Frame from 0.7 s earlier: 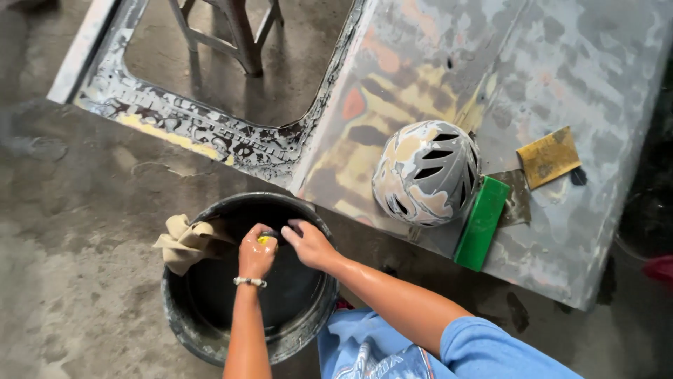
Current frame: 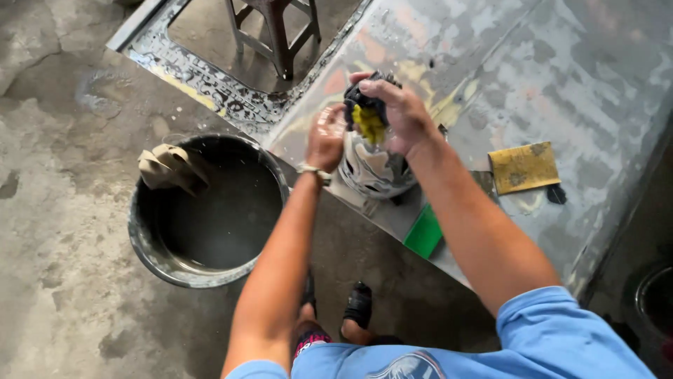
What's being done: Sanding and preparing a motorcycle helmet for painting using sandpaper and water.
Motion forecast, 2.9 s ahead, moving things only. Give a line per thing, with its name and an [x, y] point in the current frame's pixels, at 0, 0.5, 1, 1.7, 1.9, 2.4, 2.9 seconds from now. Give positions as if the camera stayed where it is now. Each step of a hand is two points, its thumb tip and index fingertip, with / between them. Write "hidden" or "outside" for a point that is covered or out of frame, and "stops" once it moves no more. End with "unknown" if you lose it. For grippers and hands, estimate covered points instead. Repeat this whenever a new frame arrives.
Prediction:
sanded gray patterned helmet: [376, 160] [383, 162] [397, 147] [407, 133] [402, 155] [395, 151] [396, 139]
dark and yellow sponge cloth: [368, 107] [365, 98] [387, 134] [363, 133] [380, 80] [320, 126] [267, 167]
left hand: [340, 122]/[342, 108] [400, 149]/[392, 139] [372, 135]/[342, 127] [346, 112]/[362, 131] [346, 114]/[365, 124] [324, 126]/[331, 148] [334, 153]/[346, 147]
right hand: [367, 86]/[353, 81] [360, 70]/[362, 47] [376, 139]/[379, 115] [353, 143]/[355, 109] [359, 89]/[368, 77] [426, 92]/[429, 105] [257, 181]/[265, 165]

